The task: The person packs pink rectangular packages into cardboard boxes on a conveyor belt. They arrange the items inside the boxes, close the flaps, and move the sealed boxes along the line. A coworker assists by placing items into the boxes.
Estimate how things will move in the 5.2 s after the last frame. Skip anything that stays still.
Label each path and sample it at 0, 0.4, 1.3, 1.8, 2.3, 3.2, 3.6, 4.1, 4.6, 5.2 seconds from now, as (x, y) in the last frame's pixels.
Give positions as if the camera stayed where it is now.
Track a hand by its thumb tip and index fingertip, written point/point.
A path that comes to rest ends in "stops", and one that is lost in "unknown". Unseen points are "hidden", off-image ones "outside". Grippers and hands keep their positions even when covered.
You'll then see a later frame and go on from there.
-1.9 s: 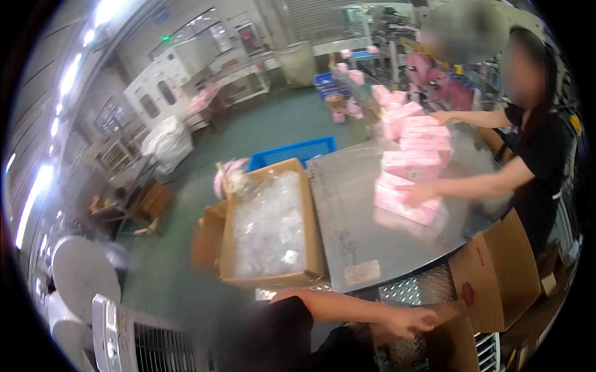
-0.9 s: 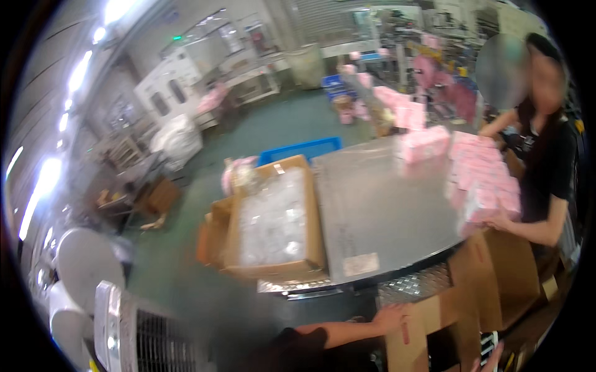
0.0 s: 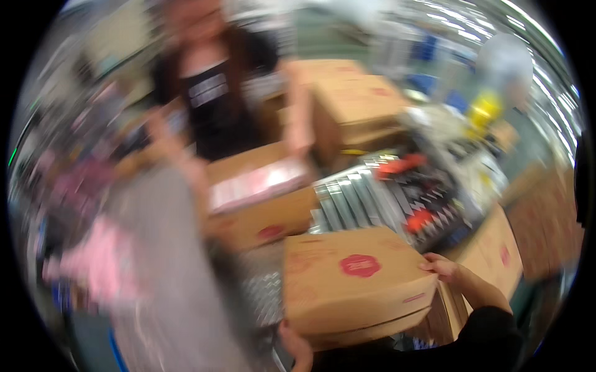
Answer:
cardboard box with red logo: (354, 284) (369, 254) (337, 288) (302, 296) (253, 298) stops
pink tissue pack: hidden hidden hidden hidden (78, 258) (120, 313) (142, 332) (148, 369) stops
pink tissue pack: hidden hidden hidden hidden (61, 265) (61, 265) (106, 260) (140, 347) (142, 351) (137, 354)
pink tissue pack: hidden hidden hidden hidden (44, 271) (44, 271) (44, 271) (44, 271) (124, 332) (148, 329)
left hand: (289, 324)/(283, 317) (319, 270)/(308, 264) (250, 305)/(247, 292) (203, 311)/(196, 301) (159, 333)/(148, 329) (160, 347)/(152, 351) (142, 334)/(133, 341) (157, 359)/(138, 361) (161, 351)/(147, 352) unknown
right hand: (419, 268)/(414, 265) (456, 279)/(440, 275) (394, 257)/(389, 250) (347, 274)/(353, 264) (207, 338)/(193, 326) (140, 313)/(125, 302) (112, 269)/(105, 250) (127, 300)/(112, 290) (163, 336)/(147, 325) (106, 259)/(95, 244)

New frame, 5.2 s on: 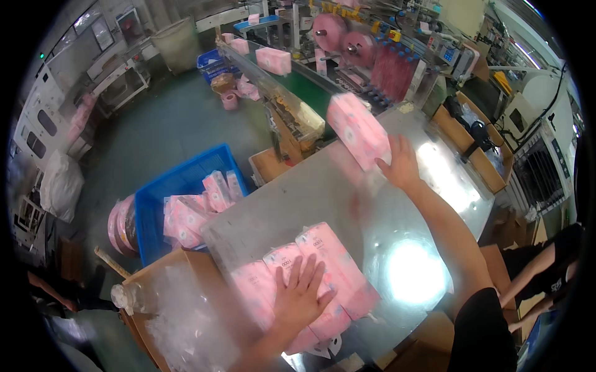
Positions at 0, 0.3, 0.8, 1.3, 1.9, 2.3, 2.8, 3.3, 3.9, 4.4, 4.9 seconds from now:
pink tissue pack: (264, 302) (264, 302) (267, 303) (270, 308) (272, 303) (310, 312) (407, 334) (399, 334) (363, 348) (390, 349) (390, 349)
pink tissue pack: (305, 291) (304, 292) (309, 291) (304, 295) (307, 292) (341, 314) (416, 351) (407, 344) (374, 353) (397, 355) (397, 355)
pink tissue pack: (338, 270) (338, 270) (338, 270) (338, 270) (334, 276) (364, 312) (424, 364) (415, 354) (387, 360) (406, 361) (406, 361)
pink tissue pack: (359, 130) (372, 165) (366, 254) (366, 254) (365, 257) (395, 308) outside (426, 362) (398, 368) (405, 367) (413, 366)
pink tissue pack: (274, 61) (274, 61) (274, 61) (373, 161) (407, 241) (427, 308) outside (445, 371) (419, 369) stops
right hand: (378, 161)/(387, 137) (376, 185)/(380, 156) (382, 224)/(381, 198) (382, 172)/(385, 138) (388, 231)/(383, 224) (422, 316)/(420, 289) outside outside/(424, 357) (402, 345)/(407, 342) (402, 365)/(417, 350) (417, 340)/(429, 324)

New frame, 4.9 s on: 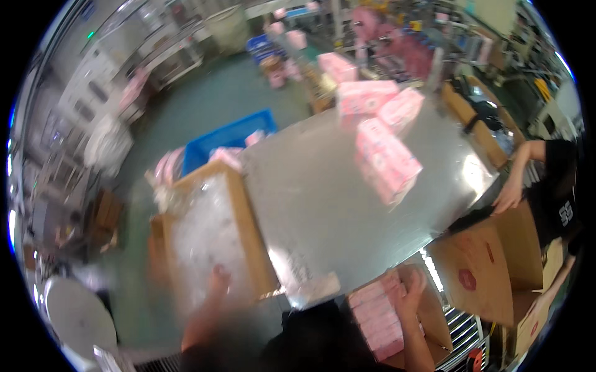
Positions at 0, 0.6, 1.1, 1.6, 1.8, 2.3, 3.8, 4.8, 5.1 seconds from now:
clear plastic adhesive hooks: hidden (356, 327) (394, 344) hidden hidden hidden hidden hidden hidden
pink tissue pack: (386, 158) (386, 158) (386, 158) (386, 158) (385, 158) (316, 212) (266, 216) (264, 221) (265, 223)
pink tissue pack: hidden hidden hidden hidden (383, 104) (383, 104) (302, 203) (297, 220) (297, 220)
pink tissue pack: hidden hidden hidden hidden hidden (376, 114) (319, 188) (326, 212) (326, 212)
pink tissue pack: hidden hidden hidden hidden (331, 50) (331, 50) (331, 50) (370, 123) (357, 145)
left hand: (225, 278)/(220, 270) (359, 321)/(358, 308) (391, 338)/(396, 325) (263, 268)/(266, 265) (210, 275)/(207, 274) (311, 196)/(291, 174) (306, 218)/(297, 190) (264, 226)/(243, 211) (264, 226)/(261, 215)
right hand: (399, 289)/(411, 271) (371, 343)/(399, 318) (430, 345)/(431, 338) (394, 309)/(408, 295) (401, 196)/(411, 172) (331, 197)/(339, 176) (319, 173)/(329, 151) (397, 158)/(400, 130) (384, 203)/(398, 194)

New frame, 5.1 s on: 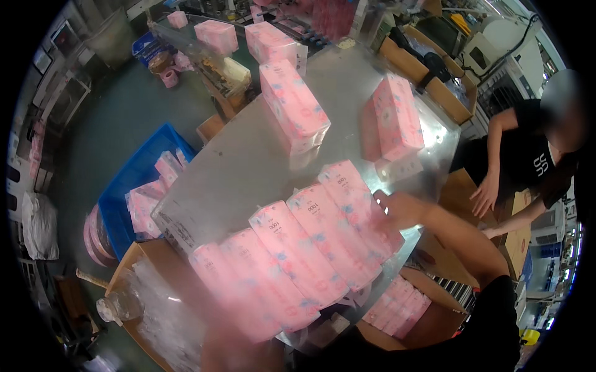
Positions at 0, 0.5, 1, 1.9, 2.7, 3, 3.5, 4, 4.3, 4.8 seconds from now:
cardboard box with red logo: (410, 312) (410, 312) (410, 312) (410, 312) (417, 326) (413, 327) (433, 325) (425, 320) (449, 315) (477, 310)
pink tissue pack: (231, 293) (224, 279) (361, 286) (367, 292) hidden hidden hidden hidden hidden hidden
pink tissue pack: (270, 281) (274, 279) (394, 307) (390, 302) (403, 317) (396, 314) (419, 307) hidden hidden hidden
pink tissue pack: (298, 256) (306, 263) (416, 321) (398, 310) (408, 321) (402, 319) (425, 313) hidden hidden hidden
pink tissue pack: (333, 237) (345, 257) (442, 332) (412, 318) (419, 326) (415, 325) (434, 318) hidden hidden hidden
pink tissue pack: (361, 209) (409, 251) (490, 338) (462, 326) hidden hidden hidden hidden hidden hidden
left hand: (236, 305)/(221, 286) (232, 292)/(226, 269) (337, 325)/(338, 297) (381, 290)/(388, 270) (394, 316)/(393, 308) (351, 348)/(369, 338) (374, 320)/(363, 309) (383, 293)/(378, 281) (407, 289)/(400, 280) (453, 275)/(442, 272)
right hand: (369, 223)/(375, 198) (380, 250)/(368, 231) (435, 355)/(451, 330) (421, 312)/(439, 300) (422, 331)/(421, 329) (416, 330)/(418, 327) (453, 311)/(466, 301) (437, 326)/(432, 330) (458, 314)/(453, 320) (482, 307)/(484, 305)

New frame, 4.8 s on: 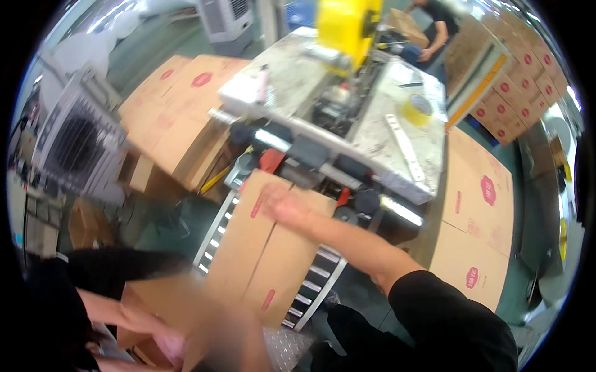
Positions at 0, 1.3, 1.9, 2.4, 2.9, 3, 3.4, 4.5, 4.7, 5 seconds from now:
cardboard box with red logo: (265, 246) (299, 273) (299, 273) hidden hidden hidden hidden hidden hidden hidden
cardboard box with red logo: (475, 223) (363, 352) (261, 370) outside (292, 337) (286, 342) (272, 342) (279, 368) (286, 371) (300, 363)
left hand: (222, 301)/(228, 301) outside outside outside outside outside outside outside outside outside

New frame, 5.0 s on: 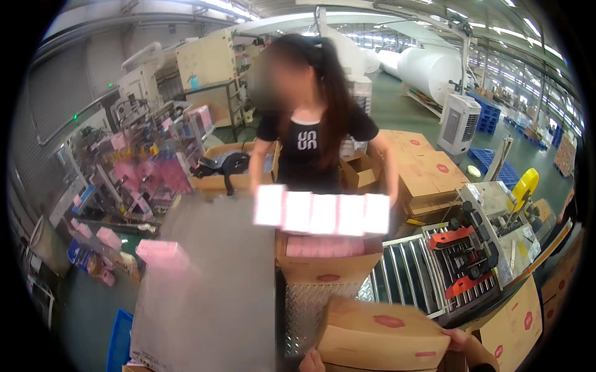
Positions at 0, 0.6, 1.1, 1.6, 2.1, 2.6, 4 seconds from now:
cardboard box with red logo: (382, 337) (400, 318) (369, 336) (363, 331) (324, 324) (270, 325) (270, 325)
pink tissue pack: (160, 253) (160, 253) (160, 253) (160, 253) (160, 253) (193, 313) (171, 366)
pink tissue pack: (109, 238) (109, 238) (109, 238) (109, 238) (109, 238) (109, 238) (151, 333)
pink tissue pack: hidden hidden (126, 238) (126, 238) (126, 238) (126, 238) (183, 328)
left hand: (316, 352)/(311, 347) (319, 335)/(323, 329) (315, 329)/(305, 325) (295, 336)/(294, 326) (212, 287)/(201, 283) (215, 330)/(200, 329) (198, 359)/(180, 352)
right hand: (440, 331)/(431, 336) (476, 313)/(470, 305) (432, 318)/(425, 319) (434, 325)/(428, 319) (383, 306)/(389, 287) (231, 321)/(214, 309) (203, 332)/(190, 318)

